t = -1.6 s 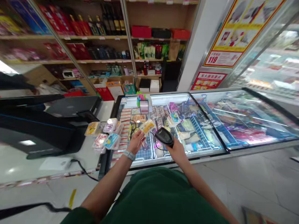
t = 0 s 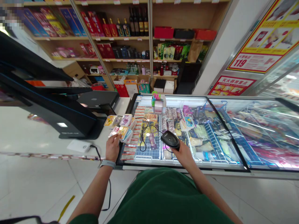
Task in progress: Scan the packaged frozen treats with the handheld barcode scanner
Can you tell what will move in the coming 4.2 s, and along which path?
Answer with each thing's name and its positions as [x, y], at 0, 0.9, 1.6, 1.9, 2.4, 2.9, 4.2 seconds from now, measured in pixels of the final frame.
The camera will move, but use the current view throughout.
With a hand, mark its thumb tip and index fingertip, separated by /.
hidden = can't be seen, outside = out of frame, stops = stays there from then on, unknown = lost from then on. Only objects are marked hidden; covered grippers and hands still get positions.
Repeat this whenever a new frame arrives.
black handheld barcode scanner: [171, 141] [183, 140] [192, 141] [189, 140] [185, 139] [177, 140] [172, 140]
plastic treat box with blue label: [189, 123] [189, 123] [188, 122] [186, 124] [167, 128] [158, 127] [160, 127]
left hand: [118, 141]/[121, 135] [170, 130]/[171, 123] [188, 128]/[191, 124] [184, 127]/[186, 126] [164, 129]/[163, 131] [156, 133]/[155, 131] [159, 133]/[157, 132]
right hand: [173, 147]/[173, 143] [184, 147]/[185, 143] [191, 146]/[192, 144] [188, 145]/[190, 142] [184, 146]/[186, 142] [178, 147]/[179, 142] [175, 148]/[175, 143]

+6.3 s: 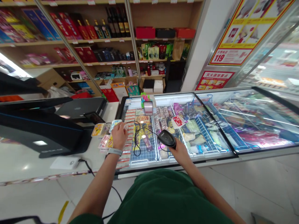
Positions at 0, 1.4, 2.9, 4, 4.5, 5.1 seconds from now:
black handheld barcode scanner: [167, 139] [174, 140] [156, 142] [156, 142] [158, 141] [167, 138]
plastic treat box with red label: [178, 121] [178, 121] [143, 133] [129, 131] stops
left hand: [125, 130]/[127, 124] [169, 123]/[171, 120] [145, 139]/[142, 137] [130, 131]/[131, 131] [129, 132]/[130, 132] [157, 130]/[155, 124]
right hand: [170, 146]/[170, 141] [179, 149]/[178, 142] [160, 148]/[159, 143] [161, 149]/[159, 143] [163, 148]/[161, 143] [170, 146]/[170, 141]

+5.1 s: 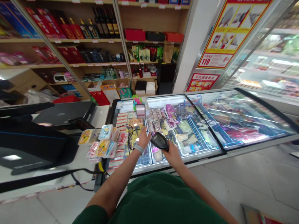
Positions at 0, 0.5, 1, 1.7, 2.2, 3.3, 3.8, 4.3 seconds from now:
black handheld barcode scanner: [160, 141] [172, 141] [170, 141] [154, 146] [152, 147] [152, 147] [153, 146] [158, 144]
plastic treat box with purple label: [170, 123] [170, 123] [168, 124] [138, 137] [135, 139] [122, 138] stops
left hand: [150, 133]/[148, 127] [173, 130]/[173, 121] [169, 129]/[171, 126] [138, 130]/[139, 131] [136, 131]/[136, 133] [121, 140]/[123, 140] [122, 140]/[123, 141] [147, 135]/[146, 133]
right hand: [164, 149]/[163, 144] [174, 148]/[175, 143] [171, 147]/[172, 144] [160, 152]/[158, 147] [159, 153]/[156, 149] [158, 153]/[156, 148] [160, 152]/[158, 147] [163, 151]/[161, 145]

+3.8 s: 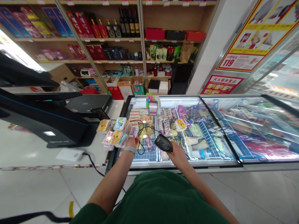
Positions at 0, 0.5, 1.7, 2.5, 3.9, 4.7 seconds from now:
black handheld barcode scanner: [163, 143] [168, 142] [180, 141] [167, 140] [163, 142] [169, 140]
plastic treat box with yellow label: [181, 124] [181, 124] [180, 125] [152, 128] [134, 130] [133, 131]
left hand: [133, 134]/[134, 135] [157, 133]/[156, 131] [183, 130]/[182, 127] [149, 133]/[147, 132] [136, 134]/[137, 133] [159, 131]/[157, 128]
right hand: [169, 151]/[167, 146] [172, 150]/[171, 144] [182, 148]/[183, 145] [169, 148]/[170, 143] [166, 148]/[166, 143] [172, 148]/[171, 143]

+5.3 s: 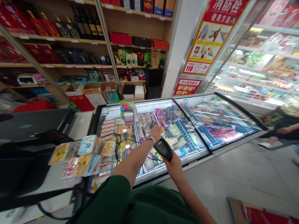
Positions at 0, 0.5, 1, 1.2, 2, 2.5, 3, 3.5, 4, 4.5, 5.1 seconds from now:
black handheld barcode scanner: [164, 149] [162, 149] [158, 149] [156, 150] [145, 152] [145, 154] [145, 153] [144, 153] [146, 152] [157, 150] [165, 149]
plastic treat box with yellow label: [160, 130] [157, 131] [147, 137] [143, 140] [126, 143] [125, 143] [114, 146] [107, 148] stops
right hand: [165, 156]/[165, 152] [163, 156]/[164, 151] [160, 156]/[160, 152] [158, 157]/[158, 152] [149, 160]/[149, 155] [149, 160]/[149, 156] [150, 160]/[149, 155] [149, 160]/[148, 156] [151, 159]/[150, 154] [159, 157]/[159, 152] [167, 157]/[167, 151]

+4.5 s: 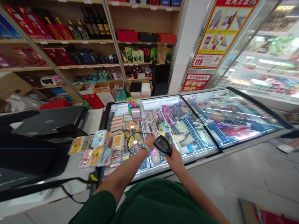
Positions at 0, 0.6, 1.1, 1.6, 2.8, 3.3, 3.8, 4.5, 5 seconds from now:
black handheld barcode scanner: [163, 146] [172, 145] [169, 145] [165, 144] [150, 149] [150, 149] [150, 149] [152, 147] [163, 145]
plastic treat box with blue label: [165, 127] [165, 127] [163, 128] [150, 135] [137, 139] [135, 140] [117, 142] stops
right hand: [166, 153]/[166, 148] [173, 153]/[174, 147] [170, 152]/[171, 148] [166, 151]/[167, 146] [154, 156]/[152, 150] [154, 156]/[153, 150] [154, 156]/[153, 149] [155, 154]/[155, 149] [165, 152]/[165, 147]

